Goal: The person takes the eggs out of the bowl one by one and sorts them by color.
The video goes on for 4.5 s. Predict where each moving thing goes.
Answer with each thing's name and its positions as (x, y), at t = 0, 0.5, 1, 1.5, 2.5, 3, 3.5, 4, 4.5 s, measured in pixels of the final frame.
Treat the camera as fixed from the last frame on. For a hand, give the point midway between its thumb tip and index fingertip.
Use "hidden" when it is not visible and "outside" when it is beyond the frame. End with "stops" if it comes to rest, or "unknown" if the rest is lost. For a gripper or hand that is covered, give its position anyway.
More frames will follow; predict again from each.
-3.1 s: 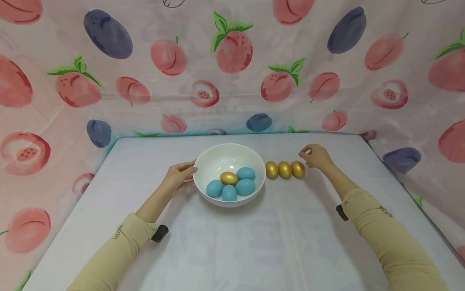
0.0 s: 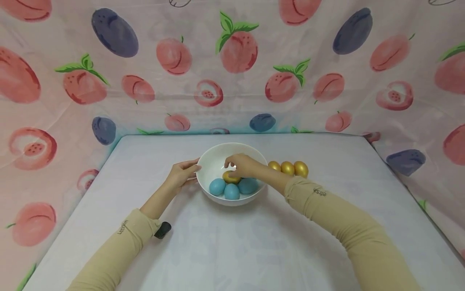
gold egg: (232, 177) (231, 177) (230, 176) (231, 174) (235, 171) (243, 169) (254, 168) (264, 169) (281, 167)
right hand: (228, 172) (226, 177) (226, 177) (226, 174) (232, 171) (239, 171) (251, 169) (261, 169) (280, 167)

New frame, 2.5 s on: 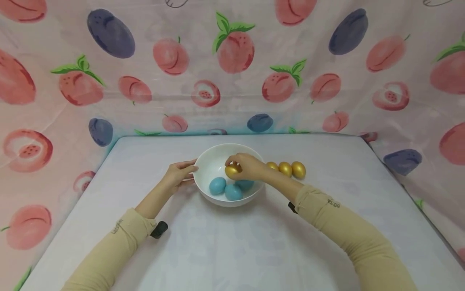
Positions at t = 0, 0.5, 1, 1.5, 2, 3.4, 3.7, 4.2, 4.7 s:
gold egg: (233, 171) (241, 170) (252, 169) (262, 169) (278, 168) (311, 163) (313, 163) (313, 167) (313, 170)
right hand: (230, 171) (237, 171) (249, 170) (259, 169) (277, 167) (309, 159) (310, 159) (310, 163) (310, 166)

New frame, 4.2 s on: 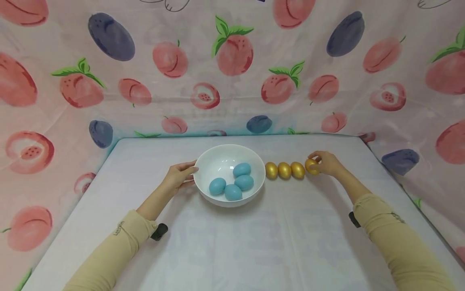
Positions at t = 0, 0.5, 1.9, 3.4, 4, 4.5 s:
right hand: (309, 163) (309, 166) (308, 156) (254, 150) (239, 162) (237, 169)

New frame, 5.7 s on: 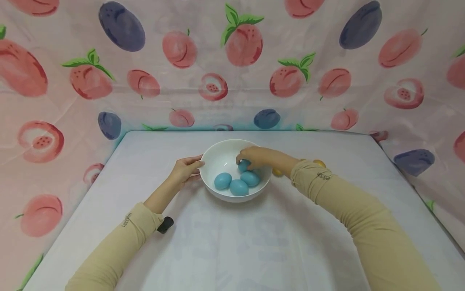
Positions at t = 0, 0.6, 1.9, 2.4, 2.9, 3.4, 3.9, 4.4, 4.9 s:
blue egg: (246, 166) (247, 161) (275, 152) (289, 167) (285, 179) (285, 180) (284, 180) (275, 181) (275, 181)
right hand: (244, 168) (244, 163) (271, 150) (285, 164) (283, 174) (281, 176) (282, 173) (280, 158) (255, 157)

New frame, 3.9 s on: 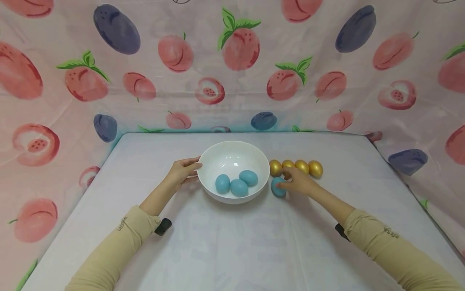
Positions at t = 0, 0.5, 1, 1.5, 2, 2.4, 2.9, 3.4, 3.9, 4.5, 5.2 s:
blue egg: (279, 187) (270, 188) stops
blue egg: (248, 178) (248, 178) (248, 178) (248, 178) (249, 178) (248, 178) (249, 174) (254, 168) (271, 167) (292, 177) (296, 187)
right hand: (278, 179) (276, 164) (251, 162) (242, 171) (241, 178) (242, 178) (243, 174) (248, 168) (266, 165) (287, 174) (292, 182)

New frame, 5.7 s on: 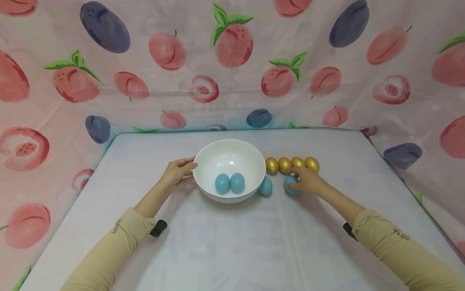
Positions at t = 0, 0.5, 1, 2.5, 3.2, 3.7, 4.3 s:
blue egg: (265, 186) (265, 186) (266, 186) (276, 185) stops
right hand: (287, 181) (279, 179) (266, 184) (276, 183) (272, 172) (256, 163) (237, 169)

